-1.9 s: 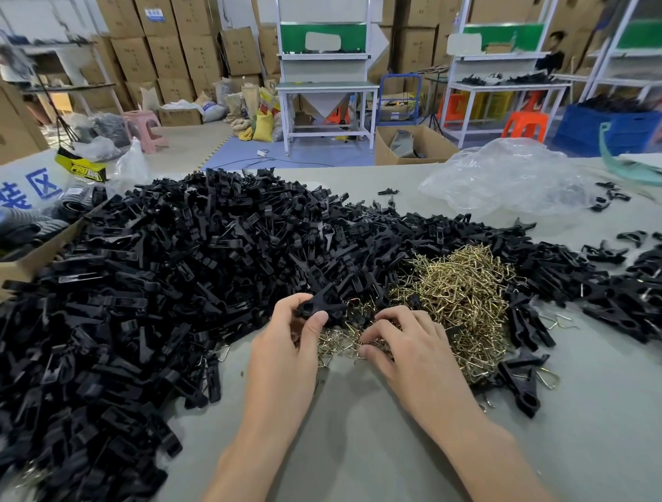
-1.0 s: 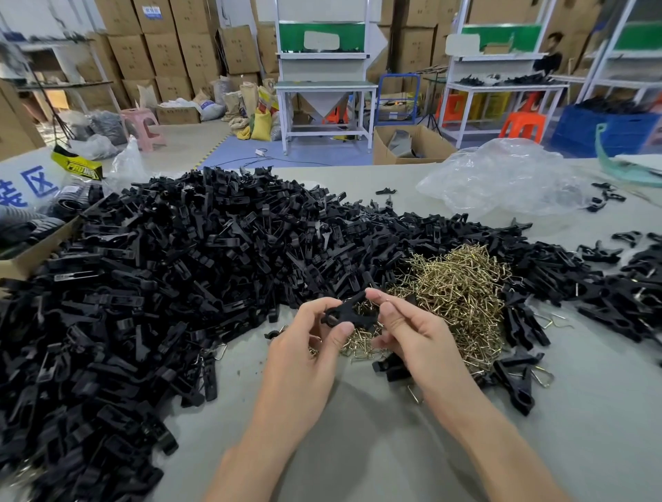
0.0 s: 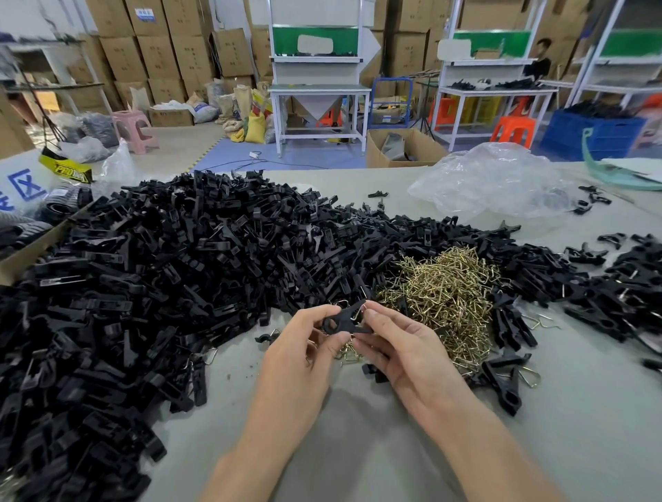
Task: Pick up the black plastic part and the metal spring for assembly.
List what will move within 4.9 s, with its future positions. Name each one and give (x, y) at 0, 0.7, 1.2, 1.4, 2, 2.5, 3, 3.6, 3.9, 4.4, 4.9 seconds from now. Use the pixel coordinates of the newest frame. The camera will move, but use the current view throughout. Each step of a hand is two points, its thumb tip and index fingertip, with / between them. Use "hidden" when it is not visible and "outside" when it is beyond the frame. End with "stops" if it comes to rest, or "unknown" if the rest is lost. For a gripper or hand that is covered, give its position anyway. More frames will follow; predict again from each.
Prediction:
black plastic clip: (345, 321) (349, 325) (345, 322) (347, 322) (345, 321) (351, 326) (365, 325) (377, 327) (377, 329) stops
left hand: (349, 340)/(347, 313) (353, 341)/(345, 317) (353, 341)/(347, 318) (354, 343)/(347, 317) (351, 342)/(345, 317) (354, 347)/(352, 323) (370, 340)/(365, 315) (365, 344)/(380, 321) (366, 344)/(380, 318) (367, 350)/(386, 327) (367, 349)/(385, 325)
right hand: (365, 315)/(356, 304) (364, 310)/(359, 300) (366, 311)/(358, 301) (368, 313)/(360, 302) (368, 314)/(363, 303) (366, 318)/(361, 310) (382, 311)/(349, 291) (374, 296)/(343, 303) (372, 306)/(348, 302) (366, 310)/(358, 312) (367, 309)/(351, 304)

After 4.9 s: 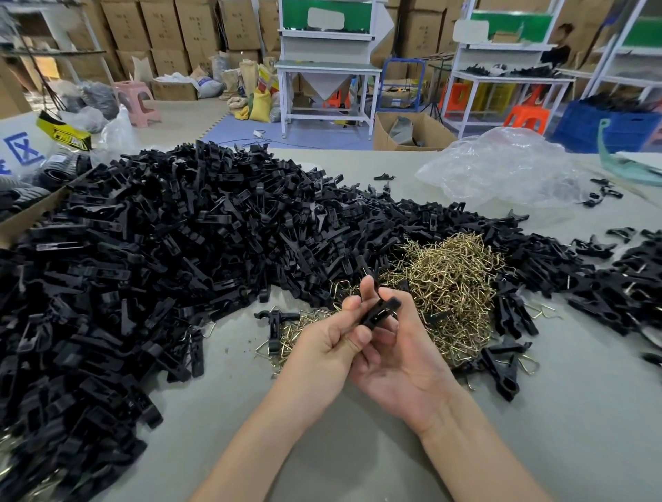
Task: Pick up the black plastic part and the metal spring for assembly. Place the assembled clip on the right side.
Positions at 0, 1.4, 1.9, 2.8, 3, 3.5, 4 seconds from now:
black plastic clip: (380, 313) (361, 292) hidden hidden hidden hidden hidden
black plastic clip: hidden hidden hidden (302, 312) (292, 308) (289, 304) (273, 294)
left hand: (367, 328)/(387, 305) (363, 313)/(356, 280) (353, 305)/(367, 302) (302, 325)/(306, 308) (302, 310)/(303, 299) (295, 305)/(302, 291) (283, 293)/(278, 269)
right hand: (369, 288)/(353, 283) (363, 293)/(352, 279) (616, 246)/(573, 251) (341, 314)/(339, 302) (350, 305)/(343, 293) (364, 301)/(370, 274) (325, 320)/(326, 303)

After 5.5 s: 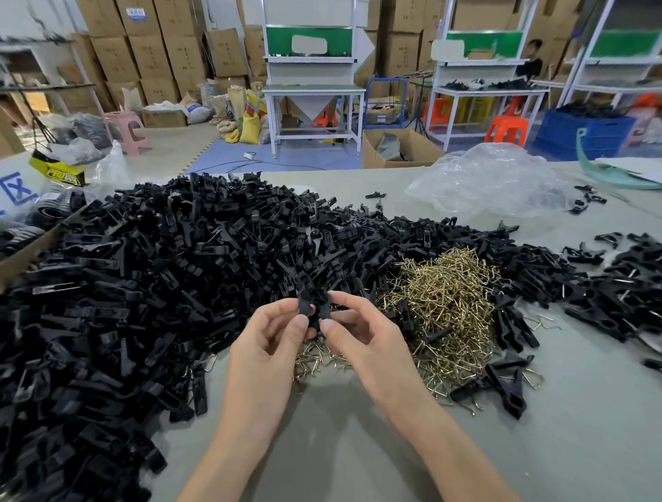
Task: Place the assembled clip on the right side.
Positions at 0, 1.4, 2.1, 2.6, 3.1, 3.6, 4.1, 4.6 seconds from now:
black plastic clip: (313, 306) (323, 331) (262, 300) (269, 302) (278, 303) (313, 318) (315, 318) (318, 320)
brass wire spring: hidden hidden hidden (297, 369) (329, 310) (336, 306) (331, 312) (333, 312)
left hand: (301, 319)/(298, 303) (326, 349)/(326, 319) (259, 309)/(256, 297) (267, 310)/(265, 301) (275, 312)/(272, 300) (306, 333)/(306, 313) (313, 334)/(311, 313) (315, 337)/(315, 316)
right hand: (322, 323)/(324, 294) (328, 329)/(325, 313) (299, 362)/(297, 345) (291, 370)/(290, 366) (335, 317)/(331, 319) (342, 307)/(334, 308) (332, 317)/(326, 318) (337, 315)/(328, 315)

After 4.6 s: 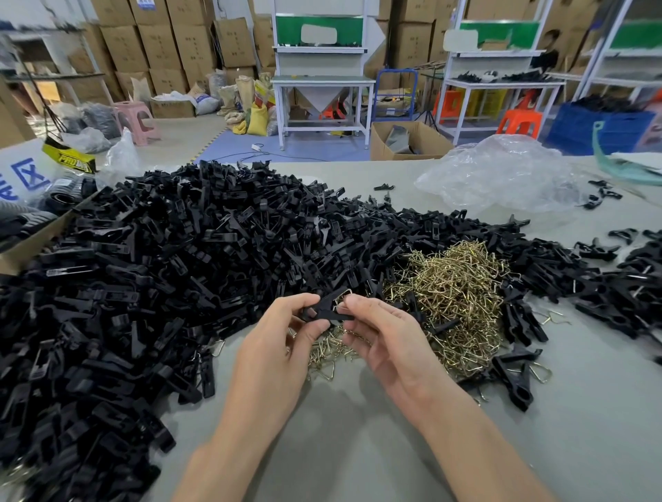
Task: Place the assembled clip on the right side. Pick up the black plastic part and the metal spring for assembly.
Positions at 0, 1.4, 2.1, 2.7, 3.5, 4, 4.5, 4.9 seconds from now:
black plastic clip: (327, 307) (359, 325) (370, 324) (371, 327) (348, 318) (440, 329) outside hidden
left hand: (323, 325)/(324, 303) (352, 335)/(362, 315) (364, 341)/(382, 312) (368, 350)/(382, 320) (348, 329)/(352, 322) (445, 364)/(432, 339) outside (379, 344)/(380, 312)
right hand: (345, 304)/(336, 303) (355, 312)/(356, 319) (366, 295)/(339, 306) (358, 304)/(347, 307) (375, 293)/(324, 294) (445, 335)/(413, 323) outside (447, 336)/(441, 299)

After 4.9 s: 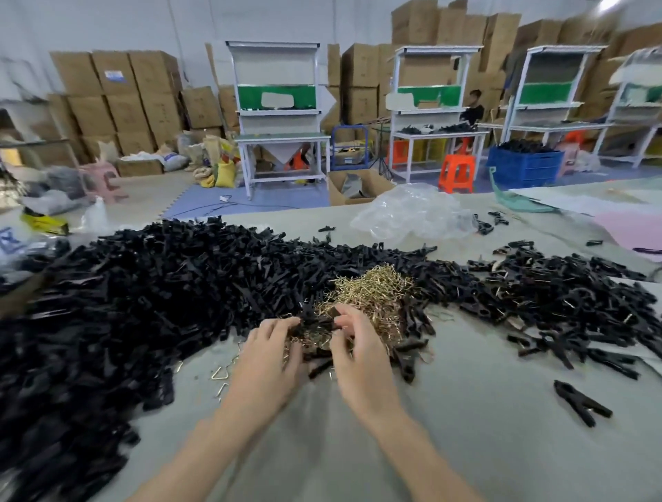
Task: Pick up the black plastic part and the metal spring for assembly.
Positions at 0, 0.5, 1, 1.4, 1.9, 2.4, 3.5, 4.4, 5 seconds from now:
black plastic clip: hidden hidden hidden (241, 326) (244, 317) (262, 321) (263, 320) (262, 340) (239, 323)
left hand: (296, 344)/(298, 321) (251, 339)/(243, 315) (256, 334)/(256, 331) (237, 321)/(248, 322) (245, 326)/(237, 331) (253, 329)/(258, 315) (250, 327)/(260, 323) (260, 350)/(266, 333) (231, 331)/(231, 317)
right hand: (337, 330)/(332, 304) (281, 340)/(281, 319) (281, 340)/(280, 323) (251, 331)/(246, 318) (259, 324)/(271, 318) (259, 328)/(259, 316) (264, 326)/(258, 317) (265, 338)/(262, 313) (266, 369)/(269, 354)

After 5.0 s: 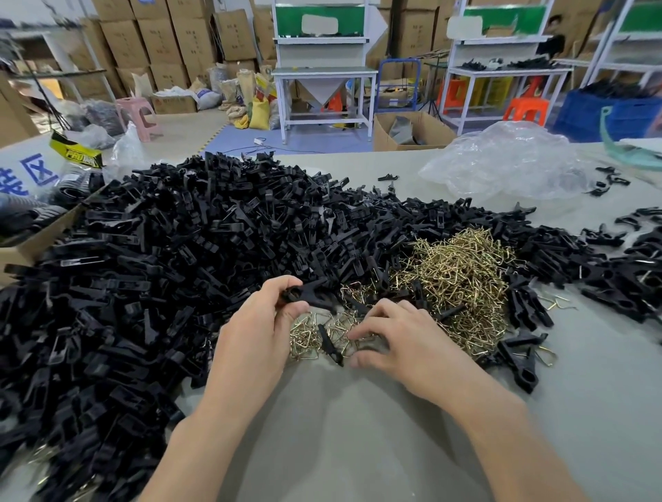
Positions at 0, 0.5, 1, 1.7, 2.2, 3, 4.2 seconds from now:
black plastic clip: (309, 293) (317, 296) (331, 297) (328, 296) (332, 296) (359, 307) (368, 320)
left hand: (299, 302)/(299, 284) (312, 308)/(313, 288) (325, 310)/(329, 288) (324, 308)/(327, 285) (329, 310)/(330, 285) (354, 319)/(362, 296) (369, 327)/(377, 327)
right hand: (341, 353)/(340, 331) (358, 298)/(347, 299) (352, 297)/(335, 298) (353, 297)/(336, 297) (355, 292)/(338, 292) (358, 295)/(319, 286) (345, 295)/(316, 290)

